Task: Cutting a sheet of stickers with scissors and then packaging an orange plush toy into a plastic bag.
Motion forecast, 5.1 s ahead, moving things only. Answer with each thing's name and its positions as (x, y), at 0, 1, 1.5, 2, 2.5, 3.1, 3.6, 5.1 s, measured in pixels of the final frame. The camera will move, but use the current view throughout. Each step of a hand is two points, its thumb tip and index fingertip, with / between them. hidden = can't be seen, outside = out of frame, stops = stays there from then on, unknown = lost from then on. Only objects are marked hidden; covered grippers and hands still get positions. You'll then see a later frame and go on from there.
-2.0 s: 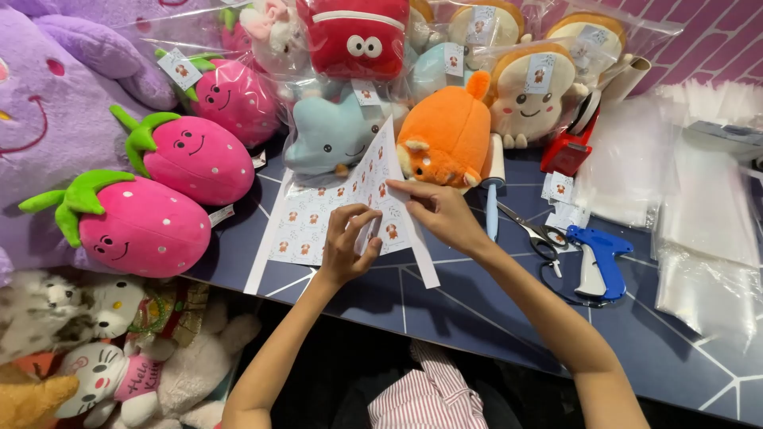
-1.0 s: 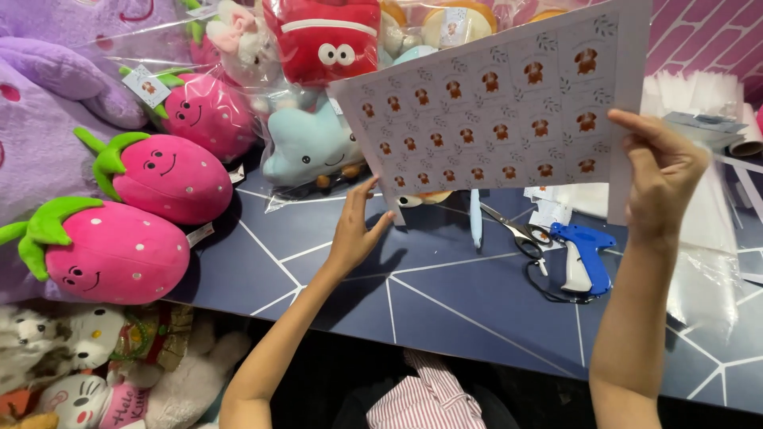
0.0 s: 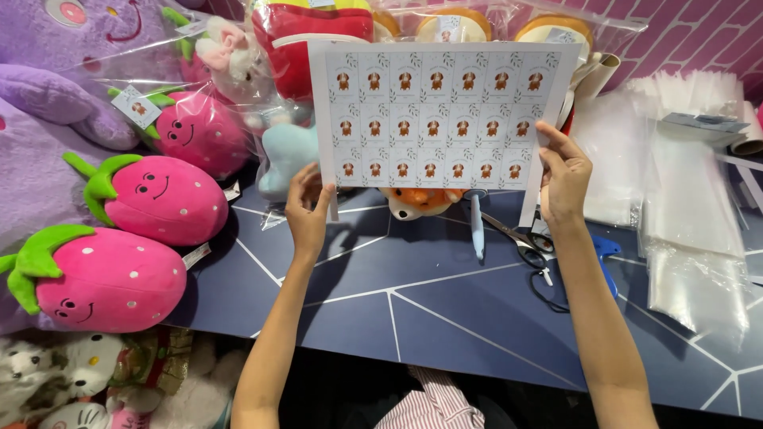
sheet of dog stickers: (434, 119) (368, 138) (323, 135) (296, 129) (282, 126) (318, 124) (340, 132) (344, 133)
black-handled scissors: (522, 241) (522, 241) (521, 241) (557, 217) (458, 235) (447, 216) (455, 212) (463, 217)
left hand: (331, 184)/(314, 164) (425, 195)/(428, 204) (403, 184)/(410, 195) (388, 180)/(394, 190) (383, 183)/(385, 187) (388, 185)/(391, 189) (407, 199)/(394, 183) (411, 198)/(410, 192)
right hand: (543, 150)/(544, 125) (546, 165)/(544, 146) (537, 254)/(541, 247) (570, 239)/(571, 232) (463, 265)/(459, 265) (446, 244)/(443, 237) (455, 241)/(441, 234) (458, 248)/(451, 240)

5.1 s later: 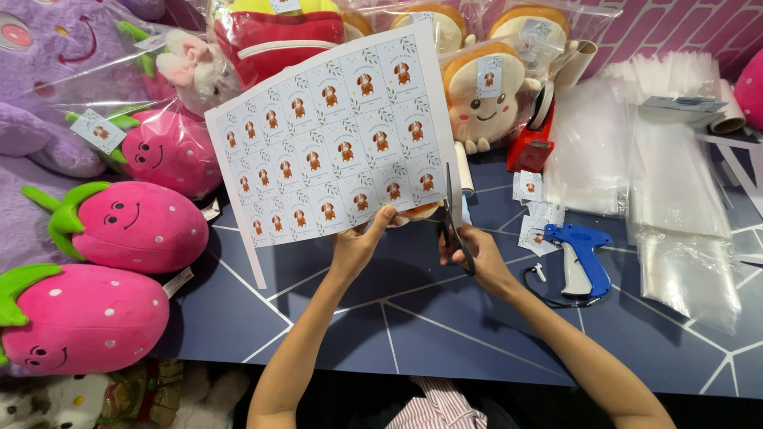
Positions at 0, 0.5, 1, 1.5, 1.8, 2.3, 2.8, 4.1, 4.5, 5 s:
left hand: (396, 208)/(394, 202) (393, 208)/(396, 212) (395, 211)/(399, 213) (395, 211)/(399, 213) (394, 211)/(398, 213) (394, 210)/(396, 212) (394, 210)/(398, 212) (403, 212)/(405, 221) stops
right hand: (448, 256)/(440, 246) (447, 254)/(443, 246) (445, 253)/(445, 247) (444, 250)/(445, 250) (444, 247)/(449, 254) (445, 246)/(453, 258) (445, 244)/(452, 260) (450, 242)/(458, 257) stops

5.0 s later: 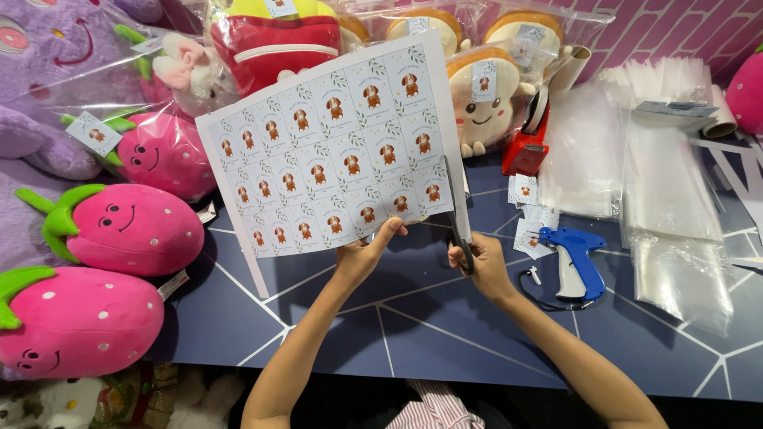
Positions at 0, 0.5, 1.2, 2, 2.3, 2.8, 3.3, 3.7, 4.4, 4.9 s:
sheet of dog stickers: (322, 156) (307, 150) (301, 149) (306, 153) (302, 153) (309, 154) (306, 155) stops
black-handled scissors: (455, 219) (445, 231) (416, 240) (411, 237) (412, 236) (413, 236) (414, 237) (413, 235) stops
left hand: (399, 219)/(402, 224) (388, 213)/(394, 219) (378, 210)/(377, 203) (379, 214)/(374, 198) (381, 214)/(375, 197) stops
right hand: (445, 246)/(453, 262) (440, 263)/(434, 262) (409, 269)/(408, 259) (405, 272)/(400, 259) (405, 272)/(401, 258) (410, 272)/(402, 256) (412, 276)/(402, 256) (412, 271)/(406, 253) (409, 267)/(411, 258) (404, 263)/(410, 261)

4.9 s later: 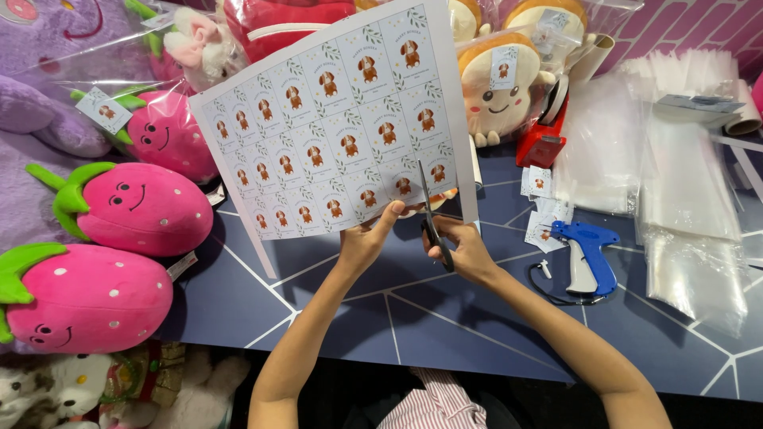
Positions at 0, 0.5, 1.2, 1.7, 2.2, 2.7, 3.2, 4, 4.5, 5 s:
sheet of dog stickers: (320, 138) (320, 138) (319, 138) (318, 139) (316, 138) (334, 141) (331, 140) (332, 140) (261, 119) (306, 121)
black-handled scissors: (429, 217) (428, 216) (428, 213) (428, 212) (428, 212) (435, 209) (433, 209) (432, 209) (418, 225) (514, 159)
left hand: (399, 206)/(394, 187) (400, 203)/(395, 187) (399, 203)/(394, 186) (397, 203)/(392, 185) (398, 201)/(395, 187) (412, 206)/(407, 199) (410, 206)/(406, 202) (410, 208)/(407, 200) (339, 178)/(319, 162) (359, 185)/(346, 163)
right hand: (420, 251)/(425, 249) (420, 250)/(427, 251) (416, 247)/(428, 251) (416, 244)/(429, 252) (417, 243)/(432, 252) (420, 242)/(433, 251) (420, 239)/(431, 250) (420, 240)/(431, 251) (422, 254)/(431, 261) (513, 193)/(469, 163)

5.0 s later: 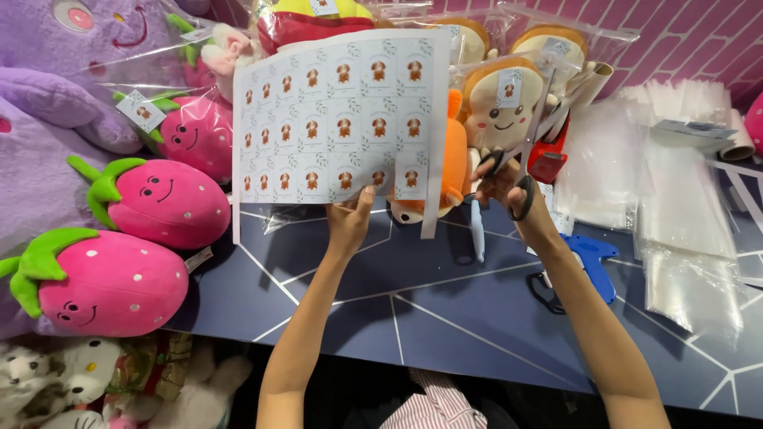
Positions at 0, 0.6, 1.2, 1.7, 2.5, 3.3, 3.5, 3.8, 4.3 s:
sheet of dog stickers: (330, 125) (414, 95) (445, 122) (430, 115) (405, 116) (411, 107) (406, 101) (412, 108) (412, 109)
black-handled scissors: (520, 164) (529, 177) (515, 199) (504, 194) (448, 247) (440, 238) (439, 235) (439, 231) (438, 228)
left hand: (375, 186)/(364, 166) (414, 181)/(399, 193) (421, 194)/(399, 185) (422, 183)/(416, 189) (416, 202)/(402, 185) (413, 190)/(398, 183) (412, 188)/(398, 183) (414, 194)/(400, 188) (416, 196)/(406, 188)
right hand: (518, 193)/(478, 169) (483, 182)/(490, 183) (476, 194)/(483, 186) (464, 196)/(468, 191) (458, 276)/(441, 275) (436, 267)/(437, 269) (435, 263)/(436, 265) (436, 258)/(437, 261) (439, 254)/(429, 258)

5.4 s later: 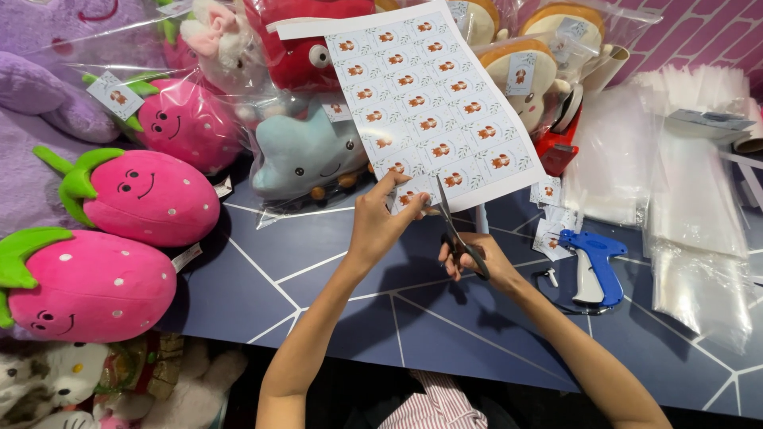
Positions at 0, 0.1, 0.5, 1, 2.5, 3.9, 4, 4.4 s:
sheet of dog stickers: (423, 105) (425, 105) (423, 105) (404, 95) (430, 109) stops

